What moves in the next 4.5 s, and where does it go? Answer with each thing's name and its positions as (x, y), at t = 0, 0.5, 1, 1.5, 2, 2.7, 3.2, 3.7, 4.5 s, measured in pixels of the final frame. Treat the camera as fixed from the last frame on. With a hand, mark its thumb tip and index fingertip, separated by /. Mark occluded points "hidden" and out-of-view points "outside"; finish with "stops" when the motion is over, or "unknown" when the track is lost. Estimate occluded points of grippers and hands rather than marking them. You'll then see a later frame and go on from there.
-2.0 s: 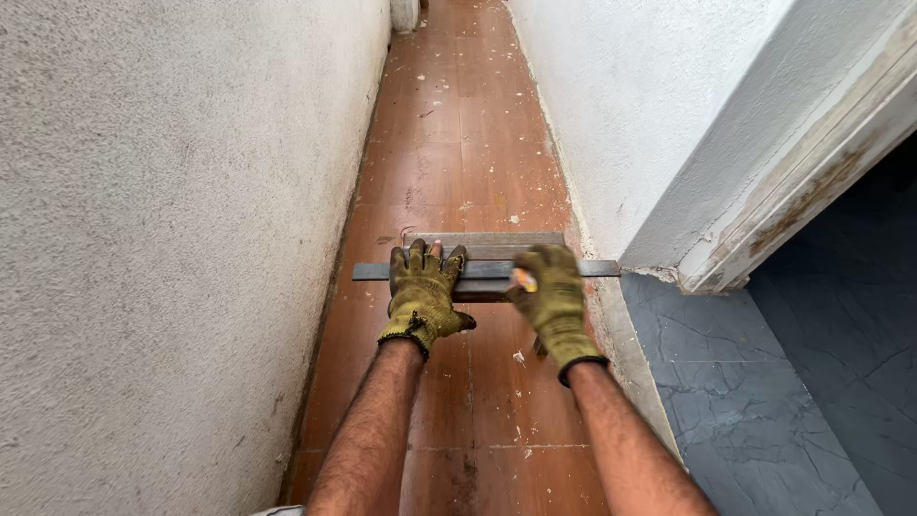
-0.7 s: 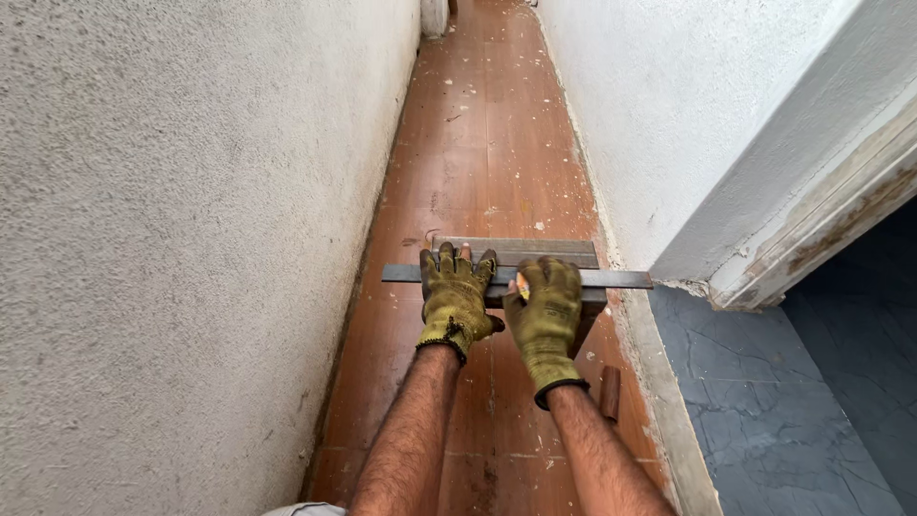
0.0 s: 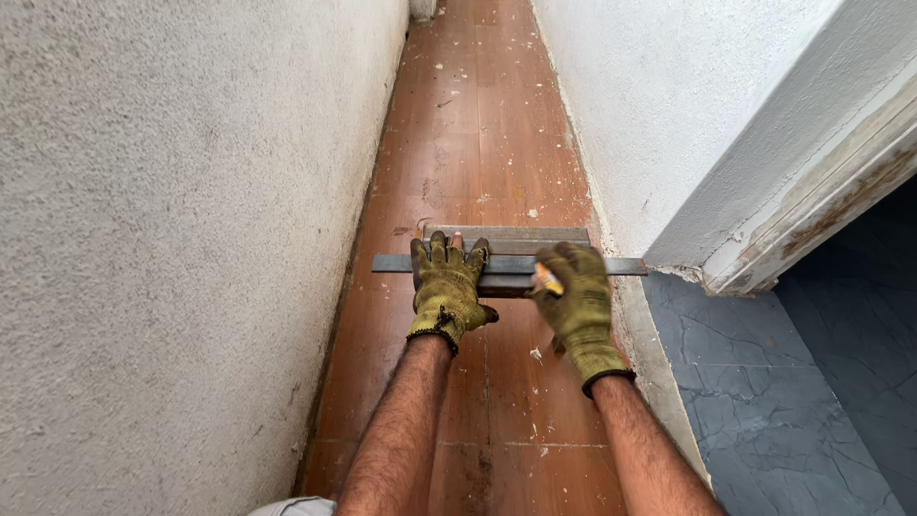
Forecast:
yellow-orange abrasive disc: (556, 275) (530, 270) (523, 271) (544, 269) (548, 270) (548, 270) (549, 267) (538, 266) (512, 280)
right hand: (533, 287)/(535, 257) (511, 274)/(521, 247) (512, 275)/(517, 251) (527, 272)/(535, 248) (611, 366)/(611, 346) (697, 289)/(735, 262) (533, 276)/(539, 250) (516, 274)/(520, 252) (503, 295)/(503, 265)

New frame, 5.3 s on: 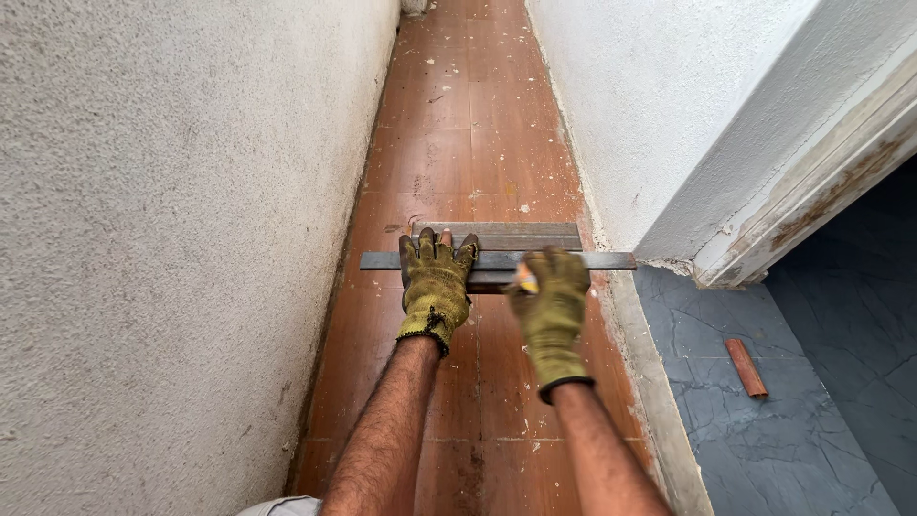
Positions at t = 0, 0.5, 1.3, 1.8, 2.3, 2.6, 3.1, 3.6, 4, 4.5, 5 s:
yellow-orange abrasive disc: (534, 275) (487, 273) (557, 267) (505, 267) (485, 273) (551, 264) (531, 265) (535, 264) (545, 268) (579, 277) (553, 275)
left hand: (456, 296)/(471, 236) (460, 288)/(472, 234) (444, 278)/(470, 239) (445, 292)/(456, 234) (451, 290)/(454, 234) (447, 291)/(450, 237) (452, 290)/(451, 234) (446, 283)/(451, 234) (459, 295)/(458, 233) (455, 292)/(456, 235) (462, 294)/(461, 235)
right hand: (518, 287)/(527, 259) (472, 288)/(478, 255) (530, 279)/(544, 253) (487, 283)/(493, 253) (465, 291)/(474, 252) (524, 278)/(535, 250) (510, 279)/(518, 252) (512, 277)/(521, 251) (523, 279)/(532, 246) (557, 291)/(564, 262) (535, 293)/(533, 262)

